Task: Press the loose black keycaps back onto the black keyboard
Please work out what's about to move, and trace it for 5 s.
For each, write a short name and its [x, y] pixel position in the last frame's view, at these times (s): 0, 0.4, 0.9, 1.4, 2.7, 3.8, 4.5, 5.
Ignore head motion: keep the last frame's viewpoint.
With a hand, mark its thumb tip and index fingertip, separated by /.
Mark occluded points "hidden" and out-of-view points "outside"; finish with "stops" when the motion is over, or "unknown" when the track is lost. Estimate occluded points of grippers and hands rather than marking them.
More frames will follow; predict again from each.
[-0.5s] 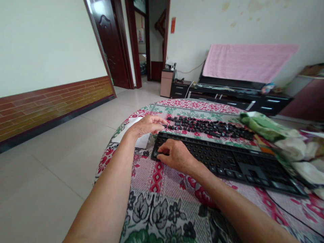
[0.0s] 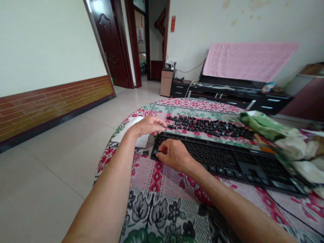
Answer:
black keyboard: [220, 159] [220, 159] [220, 159] [220, 159] [222, 153] [226, 151] stops
left hand: [164, 130]/[167, 128] [160, 142]/[160, 143] [155, 151]/[156, 151] [155, 152]/[158, 151] [160, 146]/[159, 147] stops
right hand: [160, 154]/[160, 154] [160, 154]/[161, 156] [159, 155]/[160, 156] [160, 155]/[161, 154] [212, 139]/[208, 137] [166, 149]/[165, 148] stops

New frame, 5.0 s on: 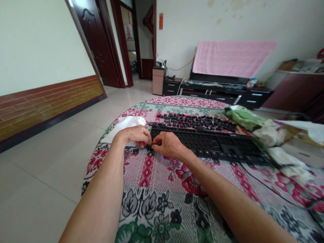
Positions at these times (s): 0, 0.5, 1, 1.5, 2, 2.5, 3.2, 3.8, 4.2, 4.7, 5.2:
wide black keycap: hidden hidden hidden [164, 121] [164, 121] [164, 121] [164, 121] [156, 121] [161, 127] [155, 137] [151, 139]
left hand: [149, 143]/[150, 145] [149, 144]/[150, 144] [147, 145]/[149, 146] [153, 124]/[154, 125] [155, 125]/[156, 127] [153, 127]/[154, 128] [152, 126]/[152, 123] [149, 126]/[150, 128] [152, 134]/[157, 135] [150, 139]/[150, 139] [151, 141]/[150, 141]
right hand: [155, 146]/[155, 147] [155, 146]/[155, 147] [155, 145]/[154, 146] [167, 141]/[165, 143] [188, 152]/[182, 148] [186, 156]/[181, 151] [173, 130]/[169, 131] [172, 131]/[168, 131] [162, 133]/[159, 132] [159, 143]/[158, 145] [158, 144]/[157, 144]

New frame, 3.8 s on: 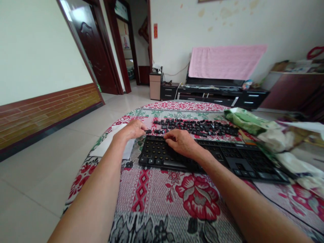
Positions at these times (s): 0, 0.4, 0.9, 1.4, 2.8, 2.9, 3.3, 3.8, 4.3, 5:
wide black keycap: [148, 132] [153, 141] [146, 154] stops
left hand: [144, 134]/[145, 137] [147, 144]/[153, 145] [144, 150]/[145, 150] [146, 152]/[145, 152] stops
right hand: [169, 140]/[165, 140] [158, 143]/[155, 142] [155, 155]/[154, 156] [153, 156]/[152, 155] [152, 155]/[152, 158] [152, 155]/[153, 158] [153, 155]/[154, 158] [151, 153]/[154, 159] [152, 156]/[153, 159] [151, 156]/[153, 159]

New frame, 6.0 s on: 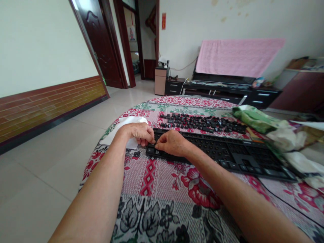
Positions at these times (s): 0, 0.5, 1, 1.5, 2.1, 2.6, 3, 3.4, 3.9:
small black keycap: hidden hidden hidden [163, 125] [161, 125] [161, 135] [162, 146] stops
left hand: [154, 143]/[152, 143] [153, 144]/[152, 143] [151, 145]/[150, 144] [158, 125]/[159, 125] [157, 125]/[157, 125] [157, 120]/[158, 120] stops
right hand: [158, 146]/[160, 150] [158, 147]/[159, 150] [160, 145]/[158, 148] [168, 128]/[165, 129] [159, 124]/[160, 123] [164, 138]/[160, 135] [165, 148]/[162, 146] [165, 147]/[163, 149] [165, 148]/[163, 148]

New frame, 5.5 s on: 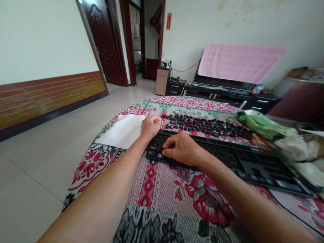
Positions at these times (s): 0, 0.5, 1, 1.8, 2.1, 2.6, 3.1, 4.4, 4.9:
right hand: [165, 152]/[164, 154] [171, 150]/[166, 150] [170, 151]/[166, 152] [167, 147]/[170, 155] [166, 147]/[167, 154] [166, 148]/[167, 154] [167, 148]/[168, 152] [166, 141]/[162, 146] [166, 126]/[169, 125]

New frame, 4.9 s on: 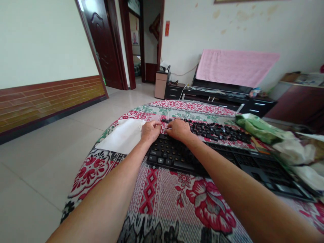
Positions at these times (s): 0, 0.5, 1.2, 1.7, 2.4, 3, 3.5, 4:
small black keycap: [168, 130] [168, 135] [171, 155] stops
right hand: [166, 130]/[169, 130] [171, 138]/[167, 134] [176, 157]/[170, 155] [175, 156]/[170, 158] [173, 154]/[174, 160] [174, 155]/[173, 160] [171, 150]/[167, 153] [161, 155]/[160, 155]

